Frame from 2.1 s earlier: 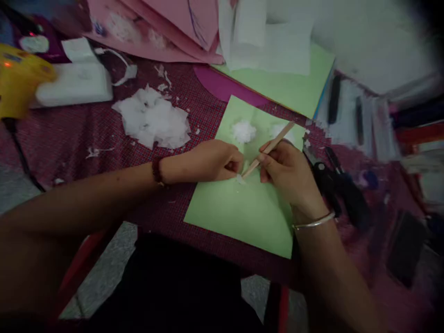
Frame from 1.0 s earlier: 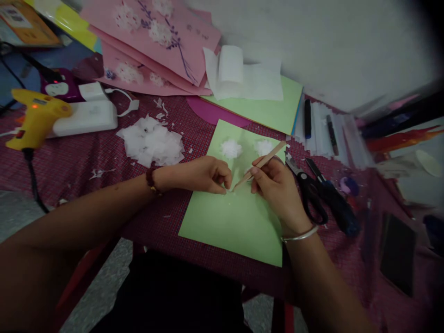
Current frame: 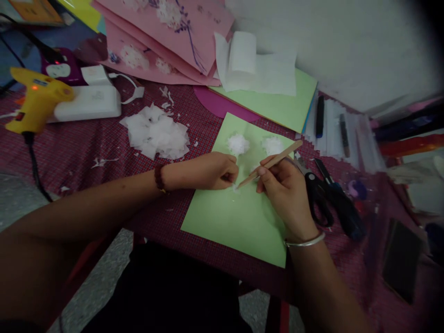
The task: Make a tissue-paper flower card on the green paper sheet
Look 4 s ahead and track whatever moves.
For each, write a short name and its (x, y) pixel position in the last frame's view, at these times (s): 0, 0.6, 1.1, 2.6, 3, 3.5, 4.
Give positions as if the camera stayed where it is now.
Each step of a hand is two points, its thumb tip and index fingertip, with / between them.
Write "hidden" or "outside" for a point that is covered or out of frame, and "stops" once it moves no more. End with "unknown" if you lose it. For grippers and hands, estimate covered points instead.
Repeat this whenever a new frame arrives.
flat wooden stick: (269, 165) (270, 164) (269, 165) (280, 171) (282, 172) stops
left hand: (227, 182)/(228, 188) (231, 182)/(232, 186) (233, 181)/(233, 185) (159, 160)/(145, 159) (141, 149)/(145, 155) (143, 151)/(151, 140) (140, 144)/(138, 151)
right hand: (256, 168)/(261, 166) (256, 168)/(261, 168) (254, 168)/(260, 168) (265, 175)/(264, 177) (268, 176)/(267, 175) stops

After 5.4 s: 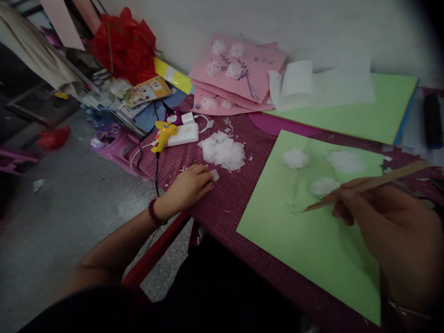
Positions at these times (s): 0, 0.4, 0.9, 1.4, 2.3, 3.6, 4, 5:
flat wooden stick: (364, 187) (365, 188) (351, 206) (342, 210) (340, 206) (346, 200) (342, 198) (346, 194)
small white tissue piece: (214, 175) (211, 169) (273, 184) (293, 191) (306, 192) (296, 203) (297, 202) (297, 200)
left hand: (212, 182)/(214, 181) (208, 171)/(208, 172) (282, 184)/(270, 183) (302, 193)/(283, 191) (251, 164)/(255, 157) (271, 182)/(274, 189) (277, 186)/(277, 189) (275, 197)/(276, 202)
right hand: (336, 192)/(336, 190) (337, 192)/(337, 192) (337, 195)/(326, 195) (317, 201)/(321, 211) (313, 197)/(318, 205) (313, 200)/(307, 201) (317, 197)/(310, 199) (317, 194)/(311, 195)

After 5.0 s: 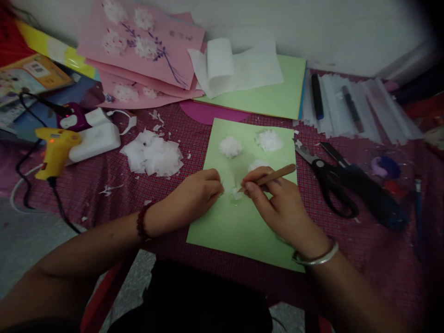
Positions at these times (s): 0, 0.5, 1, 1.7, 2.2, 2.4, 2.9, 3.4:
flat wooden stick: (267, 179) (267, 179) (281, 172) (257, 172) (254, 166) (261, 164) (255, 168) (263, 163)
left hand: (219, 193)/(222, 197) (227, 194)/(227, 199) (228, 195)/(226, 201) (218, 181)/(225, 179) (217, 183)/(225, 185) stops
right hand: (247, 184)/(243, 186) (247, 185)/(243, 187) (253, 177)/(249, 182) (235, 183)/(235, 185) (237, 174)/(239, 178) (250, 163)/(248, 169) (241, 171)/(242, 176) (250, 163)/(251, 168)

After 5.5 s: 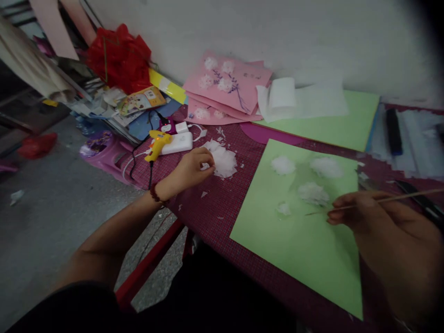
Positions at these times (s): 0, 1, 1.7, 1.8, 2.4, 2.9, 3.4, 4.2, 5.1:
flat wooden stick: (375, 202) (377, 200) (355, 201) (353, 201) (357, 202) (358, 202) (348, 202) (337, 197) (345, 202)
small white tissue piece: (207, 166) hidden (286, 202) (285, 205) (278, 203) stops
left hand: (213, 166)/(213, 169) (294, 208)/(283, 211) (286, 194)/(287, 197) (277, 187)/(287, 191) (268, 201)/(279, 201) (267, 198)/(276, 200) (293, 180)/(292, 184) (291, 187)/(290, 191) (292, 206)/(283, 209)
right hand: (348, 193)/(341, 204) (350, 190)/(344, 201) (331, 194)/(329, 203) (331, 194)/(328, 202) (334, 194)/(333, 203) (335, 194)/(333, 203) (328, 195)/(327, 203) (322, 190)/(321, 197) (324, 194)/(324, 201)

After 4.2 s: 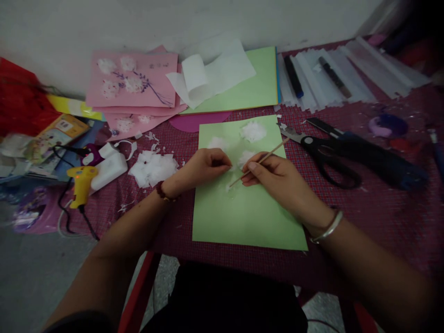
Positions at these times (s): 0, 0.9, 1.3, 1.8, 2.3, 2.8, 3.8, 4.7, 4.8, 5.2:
flat wooden stick: (259, 162) (266, 163) (268, 163) (265, 163) (260, 170) (271, 164) (281, 160) (279, 161) stops
left hand: (229, 168)/(231, 171) (236, 185)/(233, 190) (221, 194)/(231, 170) (223, 205)/(227, 168) (224, 204)/(228, 170) (162, 150)/(165, 149) (151, 151)/(155, 152) (172, 160)/(171, 165) (167, 155)/(169, 161) (200, 154)/(199, 160)
right hand: (247, 161)/(248, 168) (250, 163)/(252, 171) (252, 164)/(252, 170) (249, 167)/(248, 172) (244, 176)/(239, 185) (261, 165)/(254, 171) (264, 163)/(259, 169) stops

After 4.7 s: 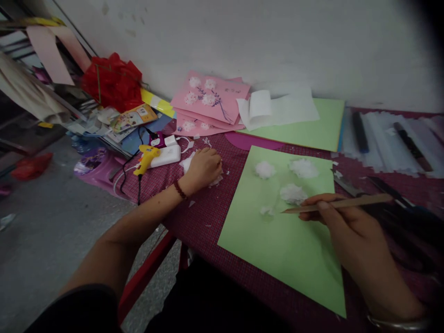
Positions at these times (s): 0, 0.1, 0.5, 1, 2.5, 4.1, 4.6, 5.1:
flat wooden stick: (336, 204) (336, 204) (334, 203) (335, 203) (366, 201) (333, 203) hidden hidden
small white tissue piece: hidden hidden (262, 171) (270, 207) hidden (266, 210) stops
left hand: (221, 165)/(218, 169) (220, 160)/(218, 165) (256, 170)/(252, 174) (266, 196)/(265, 200) (281, 212)/(270, 215) (250, 182)/(256, 188) (209, 162)/(211, 165) (216, 157)/(218, 159)
right hand: (314, 200)/(306, 204) (314, 201)/(306, 205) (317, 199)/(308, 204) (317, 198)/(308, 203) (339, 195)/(328, 201) (320, 200)/(311, 202) unknown

